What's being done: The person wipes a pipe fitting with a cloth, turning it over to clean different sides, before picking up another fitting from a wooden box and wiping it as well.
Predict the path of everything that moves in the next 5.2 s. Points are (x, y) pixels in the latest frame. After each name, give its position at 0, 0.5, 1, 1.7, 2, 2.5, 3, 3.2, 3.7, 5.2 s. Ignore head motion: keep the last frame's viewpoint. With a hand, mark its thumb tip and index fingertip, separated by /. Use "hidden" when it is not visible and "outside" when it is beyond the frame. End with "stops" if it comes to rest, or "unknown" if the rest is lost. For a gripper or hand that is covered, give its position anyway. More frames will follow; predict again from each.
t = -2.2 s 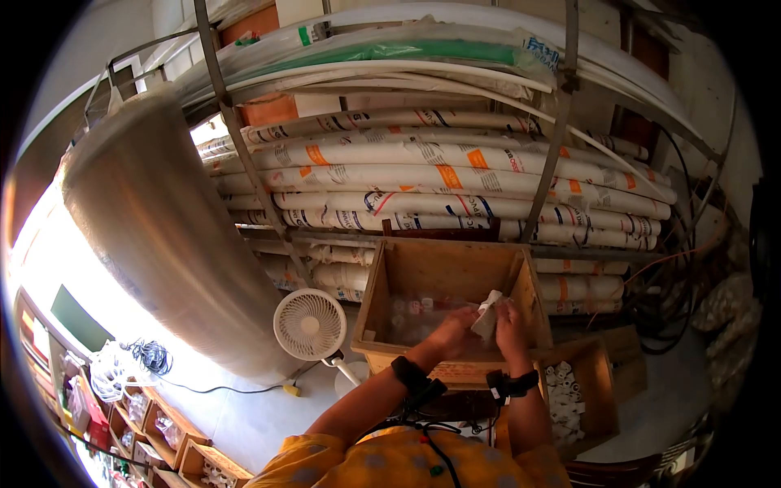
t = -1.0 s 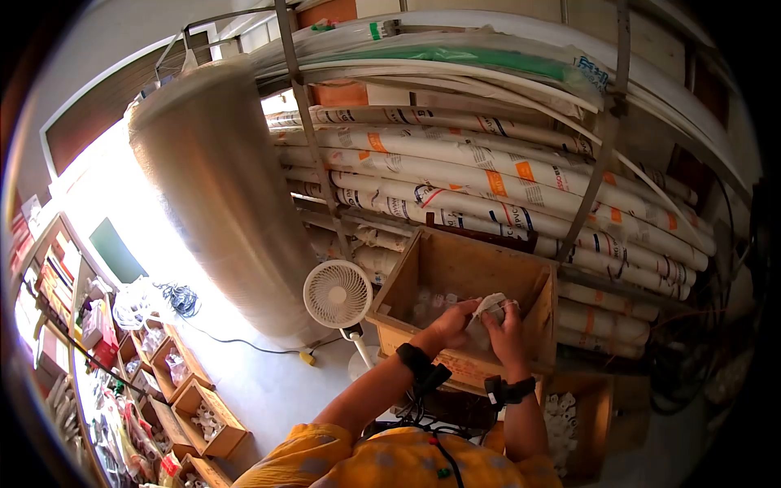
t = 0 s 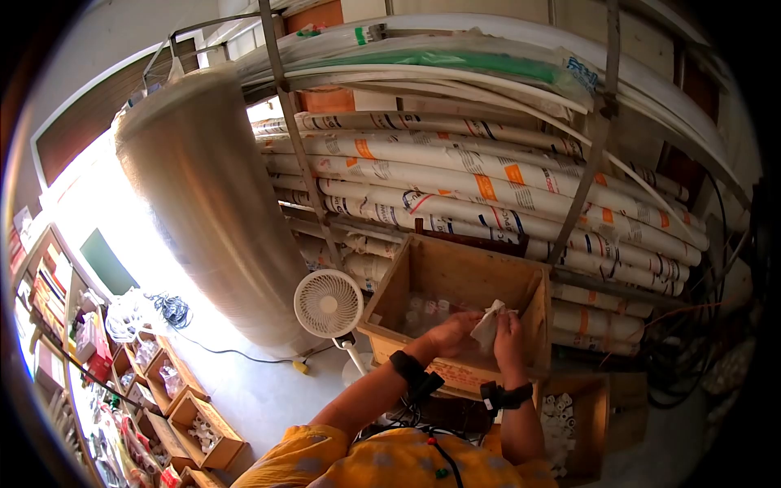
left hand: (479, 324)/(491, 321) (472, 312)/(485, 312) (469, 314)/(480, 314) (475, 316)/(485, 317) (471, 309)/(485, 312) (474, 316)/(485, 316) (479, 324)/(488, 323) (479, 322)/(489, 320) (477, 318)/(486, 320) (475, 316)/(487, 318)
right hand: (501, 312)/(497, 316) (489, 317)/(490, 312) (491, 315)/(493, 317) (493, 317)/(495, 317) (483, 319)/(488, 313) (495, 315)/(493, 313) stops

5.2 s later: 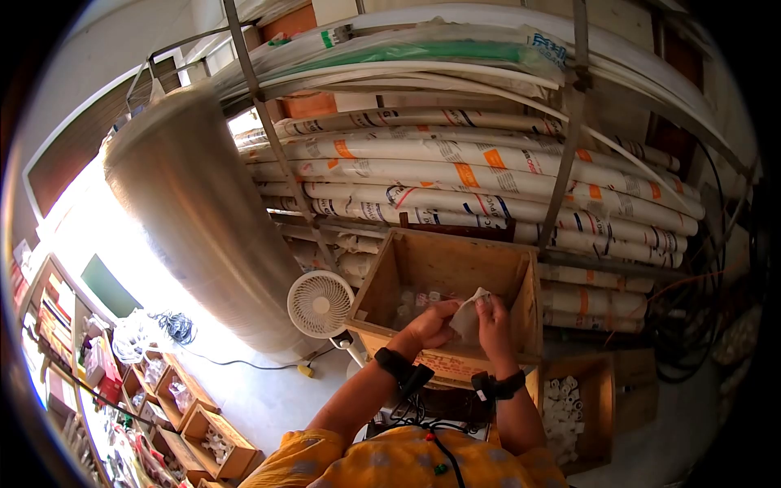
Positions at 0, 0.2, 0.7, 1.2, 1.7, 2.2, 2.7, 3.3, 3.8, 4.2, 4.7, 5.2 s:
left hand: (459, 304)/(471, 305) (460, 308)/(472, 308) (458, 302)/(469, 301) (459, 302)/(471, 301) (464, 324)/(474, 317) (455, 301)/(467, 301) (459, 306)/(472, 305) (466, 314)/(477, 309) (459, 309)/(470, 304) (462, 307)/(473, 306) (465, 316)/(476, 313) (458, 302)/(469, 303)

